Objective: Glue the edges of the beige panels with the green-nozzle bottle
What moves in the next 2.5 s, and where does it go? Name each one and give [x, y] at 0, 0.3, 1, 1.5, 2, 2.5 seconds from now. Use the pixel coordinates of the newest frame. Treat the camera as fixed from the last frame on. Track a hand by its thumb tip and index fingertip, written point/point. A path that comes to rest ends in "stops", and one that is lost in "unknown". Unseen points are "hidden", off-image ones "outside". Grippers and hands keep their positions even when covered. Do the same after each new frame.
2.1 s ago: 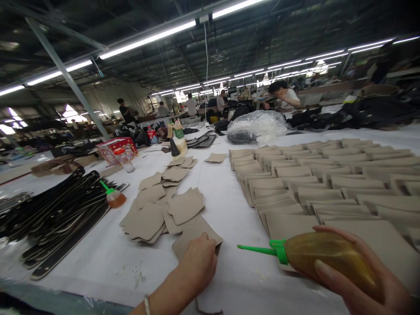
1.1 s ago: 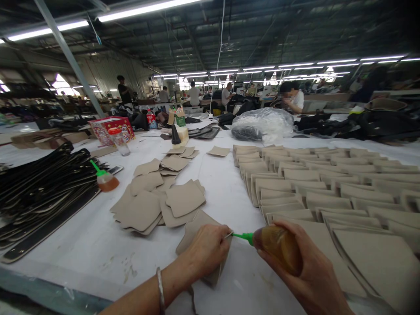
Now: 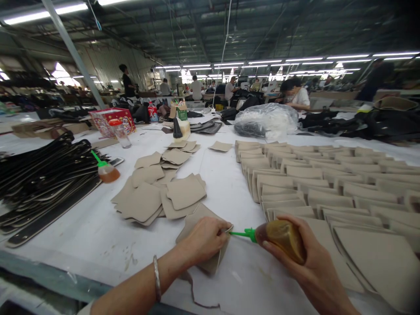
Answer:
glue bottle with green nozzle: [277, 238] [276, 250] [275, 260] [278, 247] [276, 261] [276, 263]
left hand: [221, 235]/[230, 243] [220, 233]/[234, 234] [220, 233]/[233, 225] stops
right hand: [270, 240]/[279, 222] [268, 249]/[276, 230] [269, 262]/[276, 240] [271, 250]/[279, 231] [271, 260]/[277, 236] [270, 266]/[275, 242]

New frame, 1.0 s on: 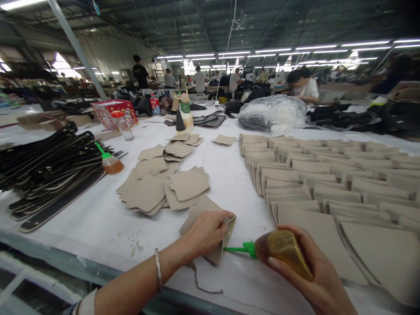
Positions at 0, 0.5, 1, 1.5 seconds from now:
glue bottle with green nozzle: [279, 251] [282, 239] [280, 252] [280, 254]
right hand: [273, 253]/[280, 232] [275, 242]/[284, 223] [275, 251]/[282, 229] [274, 257]/[280, 235]

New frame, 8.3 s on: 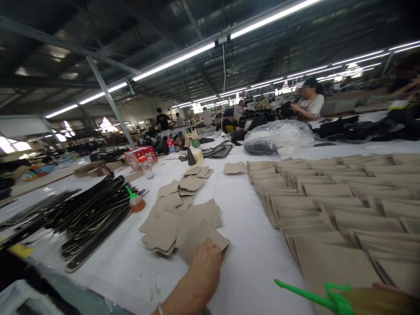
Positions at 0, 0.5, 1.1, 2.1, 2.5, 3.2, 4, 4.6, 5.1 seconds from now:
glue bottle with green nozzle: hidden hidden [281, 272] [284, 280] [287, 273] [292, 285] outside [294, 291] [293, 290]
beige panel: [203, 244] [215, 275] stops
left hand: [210, 262]/[217, 263] [228, 278]/[243, 268] [230, 279]/[244, 274] [232, 279]/[248, 265] [232, 282]/[247, 264] [230, 282]/[244, 263] stops

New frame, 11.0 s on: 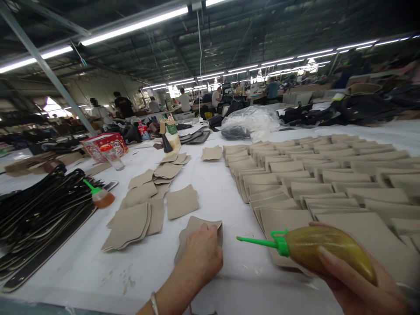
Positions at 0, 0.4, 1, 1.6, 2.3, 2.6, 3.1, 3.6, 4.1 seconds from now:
glue bottle with green nozzle: [323, 250] [266, 235] [254, 229] [257, 227] [260, 227] [260, 234] [258, 249] [259, 254] [261, 242]
left hand: [214, 248]/[217, 235] [215, 243]/[224, 231] [215, 243]/[224, 231] [214, 243]/[225, 233] [213, 245]/[224, 232] [213, 245]/[221, 230] stops
right hand: [318, 246]/[314, 228] [258, 236]/[267, 214] [247, 231]/[253, 211] [249, 229]/[258, 211] [250, 231]/[260, 214] [250, 237]/[258, 219] [250, 248]/[257, 229] [253, 251]/[257, 229] [255, 248]/[259, 225]

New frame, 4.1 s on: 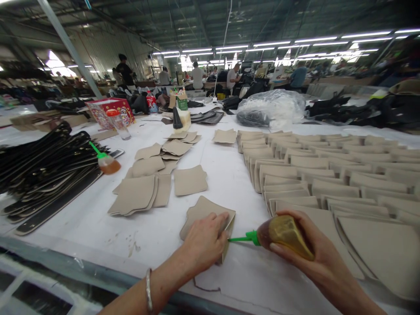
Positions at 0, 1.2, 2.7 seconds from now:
glue bottle with green nozzle: [281, 236] [279, 218] [281, 255]
right hand: [274, 240]/[279, 218] [271, 223]/[280, 204] [274, 254]/[280, 230]

